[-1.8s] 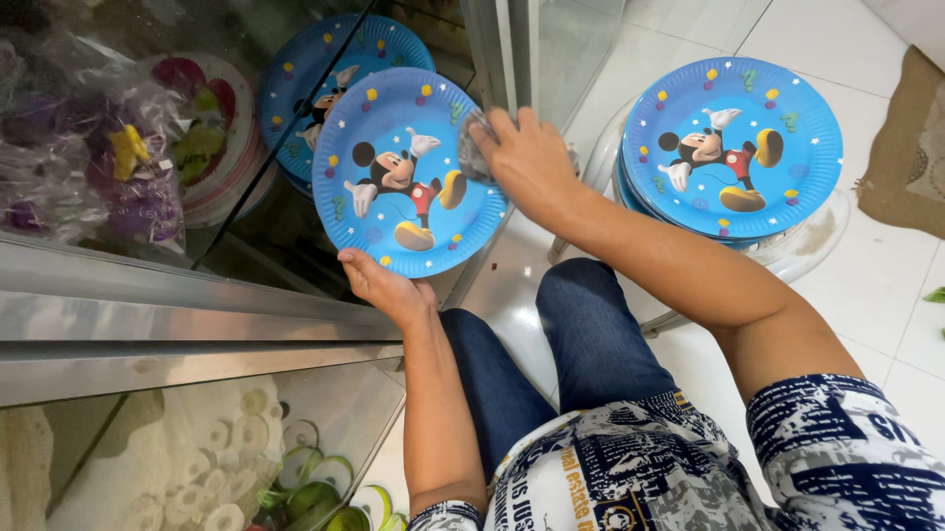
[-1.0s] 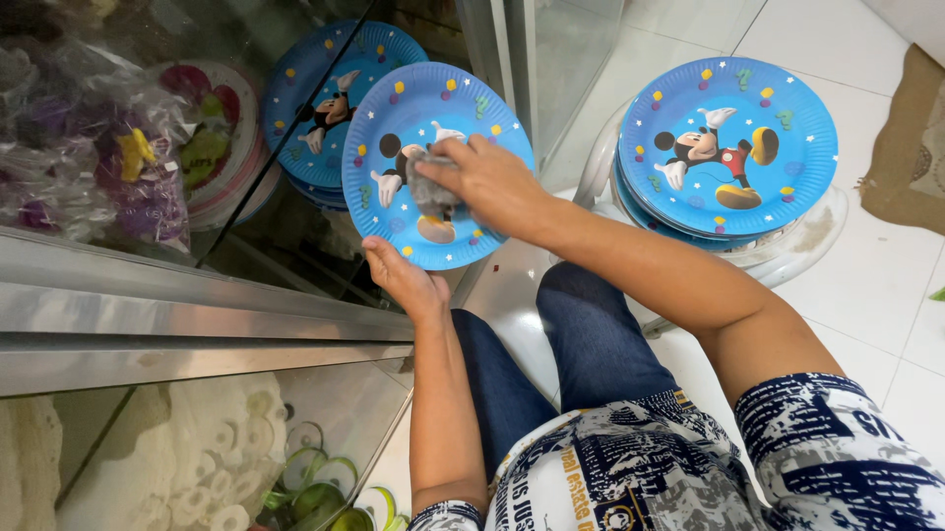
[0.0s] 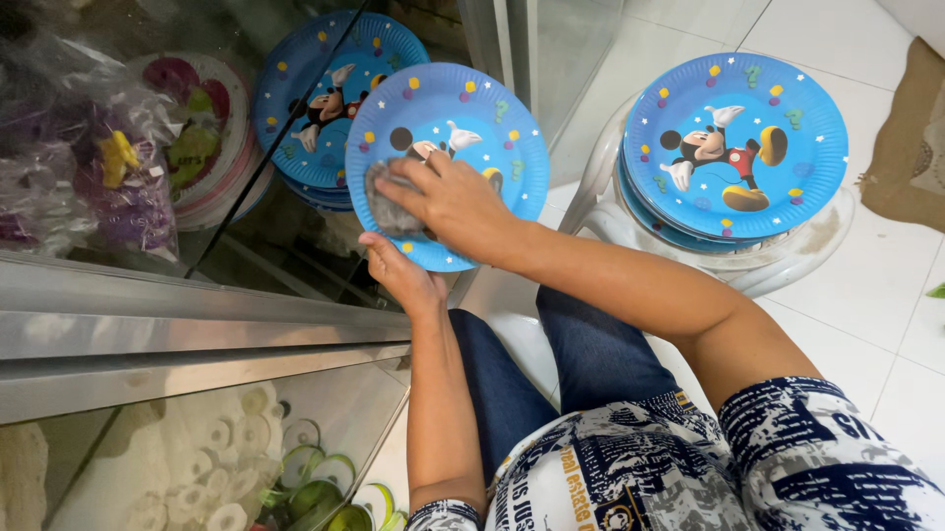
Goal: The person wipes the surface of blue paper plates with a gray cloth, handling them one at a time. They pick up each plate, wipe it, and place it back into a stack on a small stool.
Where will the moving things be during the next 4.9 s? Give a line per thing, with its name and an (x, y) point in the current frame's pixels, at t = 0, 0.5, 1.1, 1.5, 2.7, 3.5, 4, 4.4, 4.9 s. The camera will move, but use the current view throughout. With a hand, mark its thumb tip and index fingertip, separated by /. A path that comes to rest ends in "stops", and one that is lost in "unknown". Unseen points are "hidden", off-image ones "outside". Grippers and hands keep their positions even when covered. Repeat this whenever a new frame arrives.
gray cloth: (393, 199) (444, 222) (431, 91) (387, 184) (483, 191) (662, 146) (723, 139) (740, 139) (737, 145)
blue Mickey Mouse paper plate: (446, 167) (420, 163) (460, 165) (450, 162) (397, 133) (332, 104) (341, 97) stops
left hand: (371, 228)/(383, 199) (347, 234)/(360, 209) (372, 238)/(390, 203) (365, 227)/(380, 199) (319, 191)/(323, 174) (301, 161)/(282, 155) (324, 171)/(270, 169) (352, 168)/(301, 163) (613, 172)/(621, 150)
right hand: (417, 197)/(379, 180) (484, 215)/(432, 214) (478, 121)/(428, 67) (410, 183)/(368, 159) (528, 201)/(473, 184) (670, 152)/(643, 102) (727, 151)/(713, 86) (720, 146)/(735, 83) (721, 143)/(755, 94)

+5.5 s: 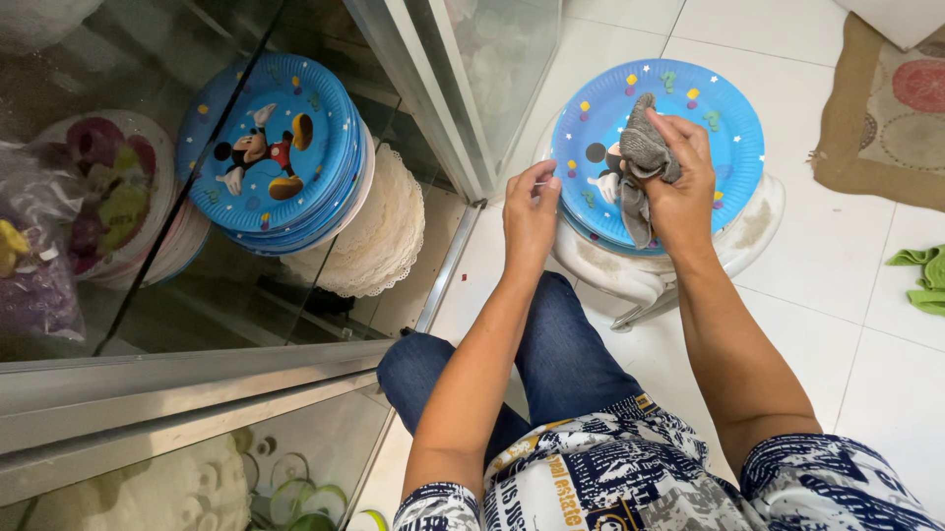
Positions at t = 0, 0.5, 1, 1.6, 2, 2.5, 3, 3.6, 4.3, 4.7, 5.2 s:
gray cloth: (642, 162) (644, 162) (640, 162) (648, 159) (646, 161) (647, 163) (643, 164) (628, 161) (631, 157) (624, 158) (595, 174)
blue Mickey Mouse paper plate: (657, 153) (657, 153) (657, 153) (667, 153) (665, 155) (666, 152) (661, 153) (662, 147) (674, 145) (672, 147) (655, 145)
left hand: (554, 182)/(551, 164) (552, 178)/(555, 158) (554, 171)/(559, 154) (586, 165)/(565, 130) (580, 163)/(562, 138) (594, 119)/(581, 88) (579, 116)/(582, 111) (572, 126)/(578, 105) (598, 144)/(597, 117) (586, 146)/(592, 119) (559, 147)/(561, 127)
right hand: (629, 161)/(647, 111) (628, 161)/(650, 112) (632, 164)/(644, 113) (634, 158)/(656, 107) (630, 159)/(651, 108) (631, 162)/(654, 111) (630, 163)/(652, 114) (620, 162)/(632, 111) (608, 155)/(635, 109) (592, 162)/(628, 113) (573, 191)/(595, 132)

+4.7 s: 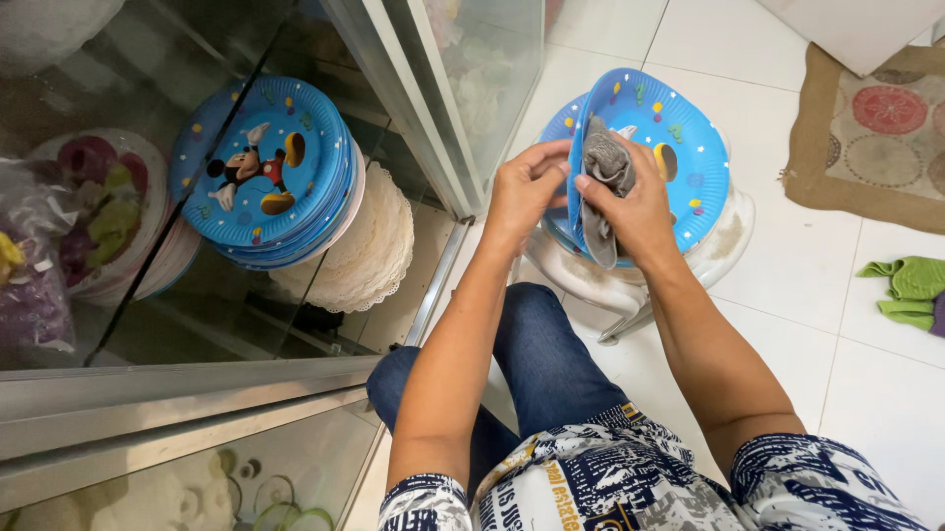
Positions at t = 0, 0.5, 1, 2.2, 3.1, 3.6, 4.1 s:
gray cloth: (604, 177) (577, 192) (480, 223) (331, 295) (296, 176) (323, 306) (375, 238)
blue Mickey Mouse paper plate: (648, 167) (632, 165) (529, 155) (332, 232) (355, 234) (305, 231) (309, 236)
left hand: (568, 166)/(574, 141) (542, 167)/(544, 148) (445, 209)/(460, 186) (286, 308)/(283, 281) (289, 301)/(289, 271) (251, 317)/(257, 283) (254, 313)/(259, 281)
right hand: (575, 181)/(607, 135) (557, 208)/(576, 152) (486, 241)/(461, 200) (373, 288)/(306, 288) (338, 207)/(285, 167) (374, 298)/(304, 307) (415, 229)/(360, 232)

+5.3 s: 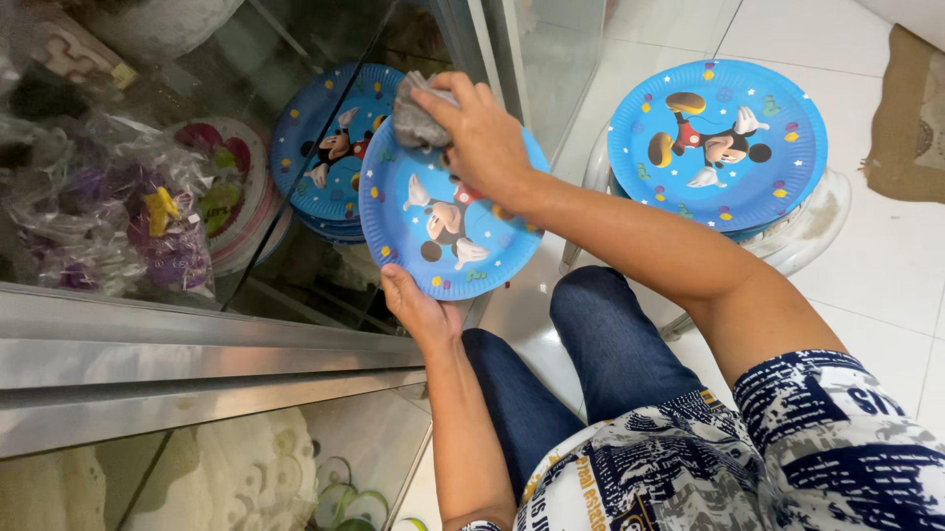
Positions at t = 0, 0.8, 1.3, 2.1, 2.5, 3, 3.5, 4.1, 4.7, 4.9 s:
gray cloth: (419, 114) (379, 185) (424, 132) (458, 239) (401, 251) (400, 129) (379, 191) (381, 162) (405, 271) (434, 269)
blue Mickey Mouse paper plate: (455, 201) (451, 199) (435, 205) (419, 205) (445, 199) (449, 205) (455, 199) (451, 203) (415, 201) (412, 200)
left hand: (382, 271)/(387, 238) (380, 266)/(376, 241) (364, 279)/(369, 248) (359, 277)/(354, 257) (380, 272)/(379, 247) (380, 278)/(385, 247) (389, 269)/(386, 246) (380, 271)/(378, 247) (358, 275)/(359, 250) (353, 270)/(356, 248)
right hand: (460, 145)/(418, 92) (399, 176)/(365, 166) (451, 126)/(417, 106) (470, 231)/(465, 233) (433, 243)/(390, 238) (452, 134)/(396, 105) (413, 194)/(369, 175) (413, 175)/(375, 142) (421, 255)/(385, 262) (470, 258)/(419, 271)

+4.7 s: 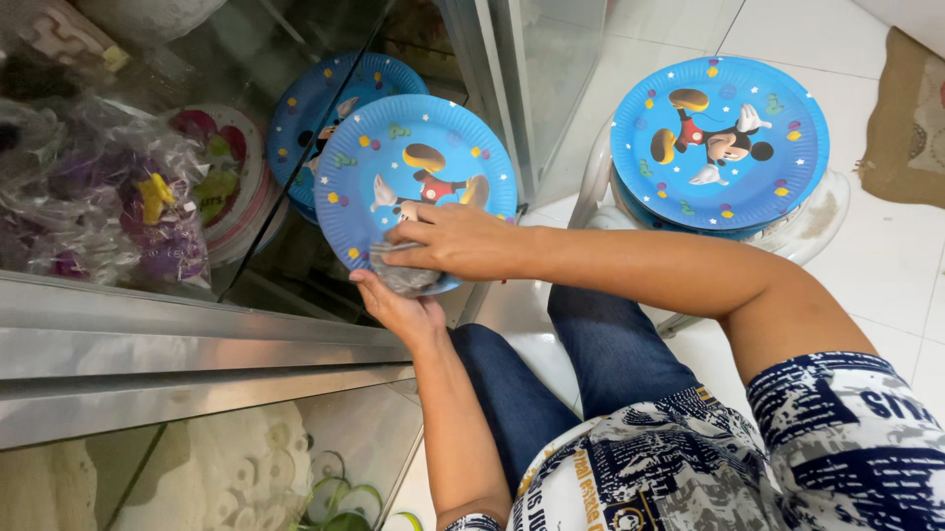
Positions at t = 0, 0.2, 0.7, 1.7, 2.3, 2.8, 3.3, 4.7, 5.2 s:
gray cloth: (405, 265) (434, 264) (470, 193) (381, 201) (444, 140) (482, 220) (639, 146) (732, 153) (746, 132)
blue Mickey Mouse paper plate: (415, 195) (413, 194) (407, 200) (452, 198) (413, 202) (393, 170) (350, 134) (344, 142) (344, 142)
left hand: (356, 269)/(357, 244) (351, 263)/(354, 241) (346, 274)/(345, 250) (384, 267)/(381, 242) (344, 283)/(351, 251) (333, 237)/(324, 224) (329, 191)/(305, 183) (633, 175)/(608, 153) (658, 169)/(653, 159)
right hand: (421, 249)/(385, 256) (470, 253)/(419, 266) (505, 187)/(465, 187) (396, 201)/(364, 186) (464, 136)/(435, 119) (525, 229)/(472, 206) (647, 163)/(621, 106) (715, 160)/(734, 109) (734, 139)/(757, 81)

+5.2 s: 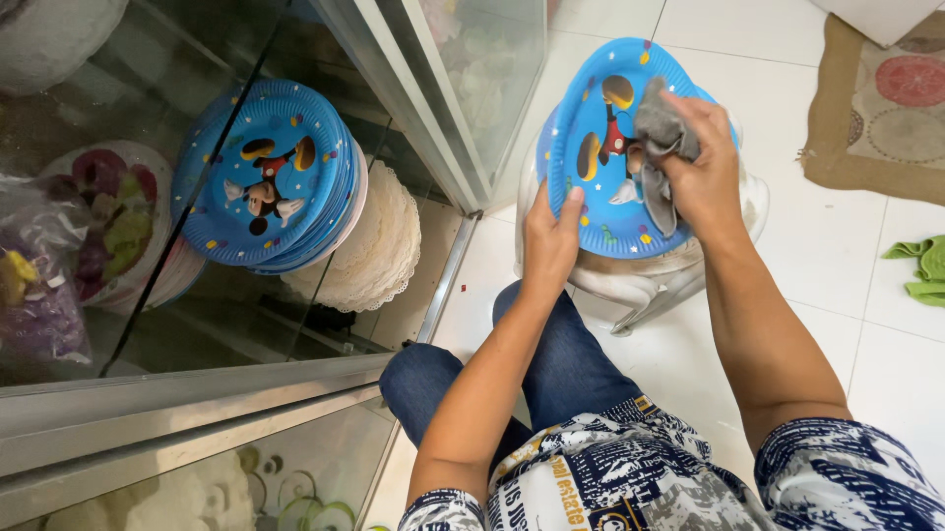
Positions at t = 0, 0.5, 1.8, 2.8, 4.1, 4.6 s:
gray cloth: (660, 145) (516, 160) (360, 162) (345, 127) (307, 269) (365, 182)
blue Mickey Mouse paper plate: (638, 149) (536, 167) (405, 226) (367, 219) (317, 221) (324, 231)
left hand: (576, 186)/(574, 173) (470, 220)/(469, 200) (345, 287)/(352, 260) (311, 284)/(309, 260) (269, 291)/(273, 259) (274, 302)/(277, 275)
right hand: (650, 150)/(665, 94) (530, 185)/(504, 140) (404, 193)/(347, 145) (390, 161)/(336, 111) (337, 262)/(282, 260) (400, 191)/(346, 175)

